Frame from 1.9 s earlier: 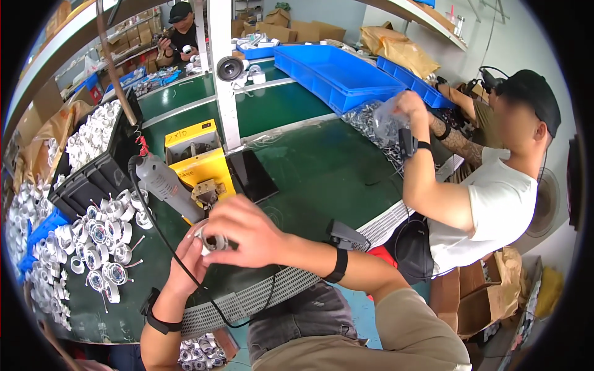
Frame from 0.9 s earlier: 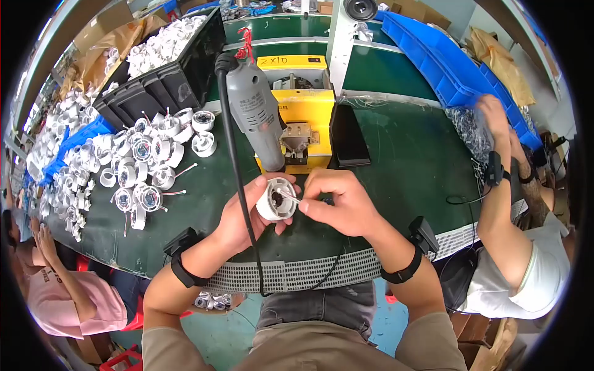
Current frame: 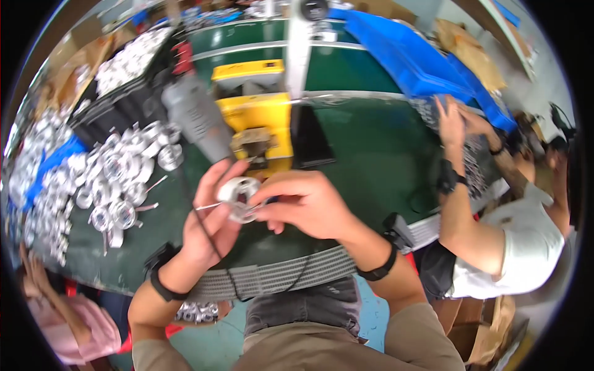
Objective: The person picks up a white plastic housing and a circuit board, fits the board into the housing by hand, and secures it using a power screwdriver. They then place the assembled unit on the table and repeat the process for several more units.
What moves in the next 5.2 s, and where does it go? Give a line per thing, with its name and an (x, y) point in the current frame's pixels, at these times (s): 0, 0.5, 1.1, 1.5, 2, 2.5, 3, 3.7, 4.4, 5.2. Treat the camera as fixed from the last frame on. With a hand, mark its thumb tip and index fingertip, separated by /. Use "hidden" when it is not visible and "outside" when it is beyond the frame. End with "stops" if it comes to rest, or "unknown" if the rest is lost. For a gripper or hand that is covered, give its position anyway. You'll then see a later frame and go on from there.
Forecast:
gray power screwdriver: (200, 119) (200, 119) (200, 119) (276, 85) (277, 77) (273, 76) (266, 130) (255, 139) (225, 129) (224, 128)
white round plastic housing: (240, 198) (239, 208) (250, 208) (250, 207) (245, 203) (246, 204) (246, 203) (241, 205) hidden hidden
left hand: (223, 206)/(228, 160) (236, 209)/(247, 165) (258, 202)/(265, 183) (258, 201)/(266, 187) (252, 198)/(259, 187) (252, 198)/(261, 187) (251, 195)/(260, 188) (248, 193)/(257, 188) (176, 175)/(166, 154) (183, 170)/(174, 154)
right hand: (262, 212)/(251, 202) (256, 210)/(258, 196) (251, 167)/(261, 140) (253, 111)/(278, 67) (259, 91)/(277, 64) (253, 98)/(269, 76) (245, 153)/(257, 118) (230, 168)/(236, 136) (218, 160)/(234, 119) (217, 163)/(232, 126)

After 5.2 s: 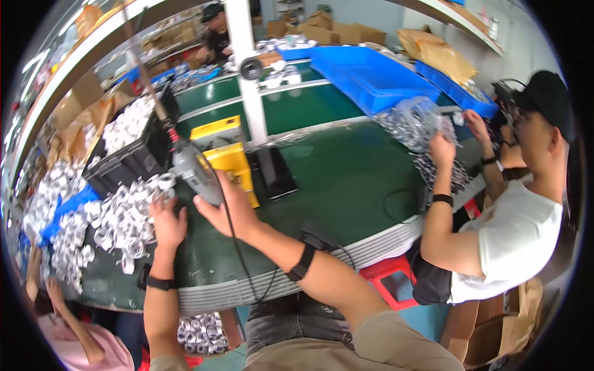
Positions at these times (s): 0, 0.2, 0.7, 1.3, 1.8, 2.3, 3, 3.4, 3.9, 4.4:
gray power screwdriver: (199, 174) (203, 180) (213, 182) (184, 195) (179, 202) (187, 195) (185, 180) stops
white round plastic housing: hidden hidden hidden hidden hidden hidden hidden (237, 229) (221, 245) (217, 237)
left hand: (182, 212)/(174, 200) (182, 215)/(176, 205) (189, 212)/(187, 204) (190, 223)/(190, 216) (191, 233)/(187, 221) (188, 223)/(188, 214) (218, 237)/(219, 235) (226, 242)/(242, 239) (216, 268)/(223, 233) (206, 243)/(219, 218)
right hand: (198, 200)/(207, 172) (199, 201)/(205, 181) (197, 200)/(208, 190) (185, 216)/(194, 196) (188, 222)/(192, 198) (188, 218)/(196, 193) (332, 154)/(352, 145) (229, 240)/(214, 216) (224, 241)/(218, 221) (231, 229)/(235, 228)

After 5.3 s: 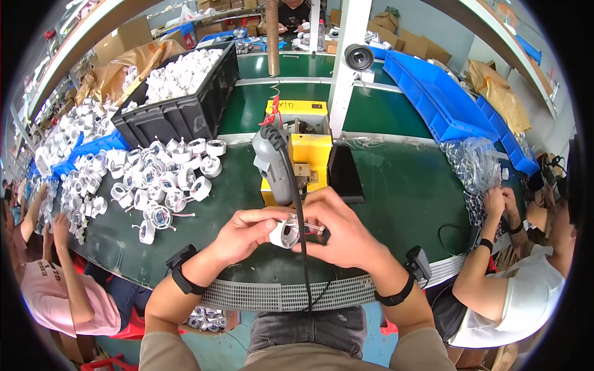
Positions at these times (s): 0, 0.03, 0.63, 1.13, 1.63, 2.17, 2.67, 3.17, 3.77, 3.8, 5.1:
gray power screwdriver: (275, 167) (275, 167) (275, 167) (275, 167) (275, 167) (329, 144) (337, 128) (327, 160) (310, 168) (310, 168) (268, 165)
white round plastic housing: hidden hidden hidden hidden hidden hidden hidden hidden (376, 183) (376, 183) (291, 228)
small blue circuit board with wire: (322, 236) (325, 233) (291, 240) (286, 233) (282, 231) (283, 239) (284, 235) (282, 225) (281, 225) (282, 225) hidden
left hand: (270, 223)/(288, 215) (269, 224)/(287, 216) (274, 239)/(290, 201) (277, 238)/(288, 196) (281, 234)/(289, 215) (285, 234)/(293, 222) (286, 230)/(294, 221) (282, 220)/(289, 213) (282, 218)/(289, 213) (282, 218)/(289, 213) (280, 229)/(292, 208)
right hand: (300, 238)/(303, 216) (303, 238)/(307, 217) (298, 238)/(291, 228) (293, 234)/(295, 222) (285, 226)/(286, 212) (290, 173)/(320, 131) (312, 132)/(322, 115) (306, 166)/(313, 145) (287, 184)/(292, 163) (286, 184)/(292, 163) (303, 229)/(304, 194)

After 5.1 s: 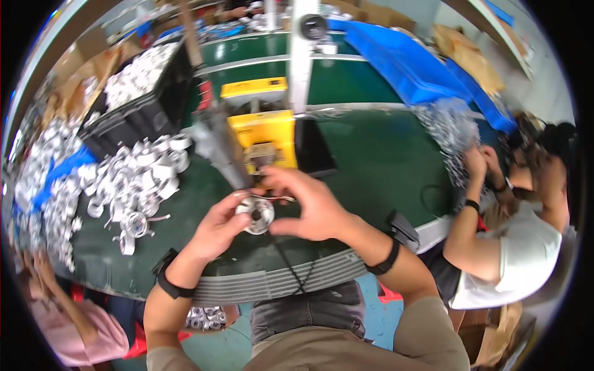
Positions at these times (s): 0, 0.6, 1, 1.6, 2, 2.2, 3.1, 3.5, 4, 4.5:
gray power screwdriver: (223, 148) (223, 148) (223, 148) (223, 148) (223, 148) (223, 148) (298, 95) (294, 95) (290, 141) (297, 148)
white round plastic housing: (254, 214) (247, 221) (252, 218) (243, 218) (248, 221) (254, 224) (250, 216) stops
small blue circuit board with wire: hidden hidden (292, 219) (272, 224) (258, 228) (260, 227) (252, 217) stops
left hand: (249, 216)/(259, 192) (235, 209)/(259, 205) (244, 209)/(257, 200) (234, 229)/(245, 208) (250, 231)/(258, 193) (254, 234)/(257, 191) (255, 212)/(260, 199) (259, 211)/(263, 199) (256, 209)/(261, 198) (253, 205)/(265, 197)
right hand: (272, 213)/(266, 176) (277, 213)/(274, 208) (277, 223)/(279, 218) (283, 235)/(279, 225) (270, 232)/(266, 219) (270, 222)/(276, 196) (275, 110)/(281, 94) (269, 109)/(275, 95) (267, 158)/(271, 135) (289, 152)/(280, 133)

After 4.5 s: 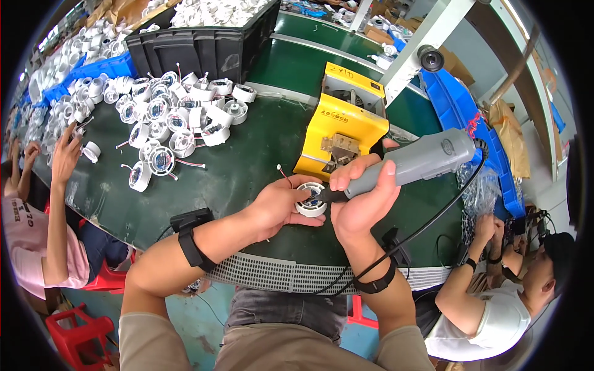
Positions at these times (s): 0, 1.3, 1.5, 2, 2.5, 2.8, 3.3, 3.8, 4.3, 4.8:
gray power screwdriver: (410, 163) (407, 163) (407, 162) (401, 156) (389, 153) (412, 168) (356, 142) (365, 135) stops
white round plastic housing: (311, 199) (311, 194) (311, 195) (312, 197) (311, 198) (287, 187) hidden hidden hidden hidden
white round plastic housing: hidden hidden hidden hidden hidden hidden (469, 190) (425, 174) (351, 208) (337, 215)
left hand: (309, 190)/(319, 186) (314, 188)/(321, 182) (316, 190)/(321, 182) (316, 190)/(322, 185) (315, 191)/(320, 186) (285, 186)/(289, 163) (250, 152)/(253, 140) (289, 224)/(286, 217) (305, 215)/(302, 178) (308, 233)/(312, 194)
right hand: (392, 161)/(382, 137) (391, 162)/(383, 138) (386, 162)/(380, 138) (373, 159)/(375, 135) (354, 160)/(354, 137) (367, 172)/(373, 143) (366, 154)/(373, 135) (407, 174)/(414, 172) (320, 218)/(325, 183) (324, 240)/(318, 228)

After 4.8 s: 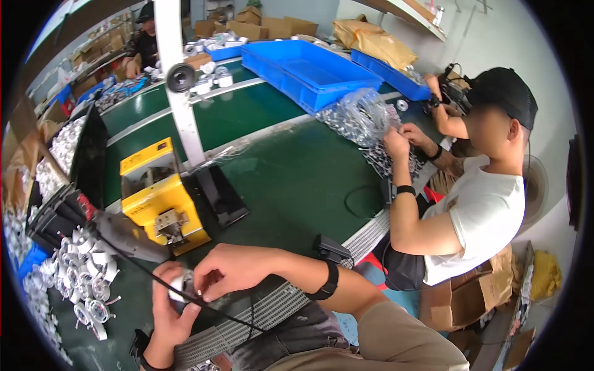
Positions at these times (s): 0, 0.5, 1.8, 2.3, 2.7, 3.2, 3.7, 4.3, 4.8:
gray power screwdriver: (130, 237) (130, 237) (130, 237) (130, 237) (130, 237) (130, 237) (130, 237) (130, 237) (135, 208)
white round plastic housing: (182, 288) (175, 274) (181, 286) (180, 284) (173, 282) (165, 284) (170, 290) (174, 288) (182, 279)
small blue circuit board with wire: hidden (195, 301) hidden hidden (197, 288) (185, 276) (182, 294) (164, 298) (170, 289)
left hand: (198, 302)/(178, 272) (188, 286)/(172, 254) (168, 279)/(173, 256) (171, 284)/(173, 262) (167, 287)/(162, 264) (162, 289)/(158, 256) (169, 295)/(163, 255) (179, 294)/(162, 249) (189, 272)/(188, 260)
right hand: (212, 300)/(204, 292) (203, 286)/(192, 273) (189, 275)/(196, 269) (197, 272)/(189, 261) (209, 276)/(195, 258) (200, 278)/(191, 271) (200, 280)/(189, 267) (188, 280)/(187, 261) (148, 231)/(149, 190)

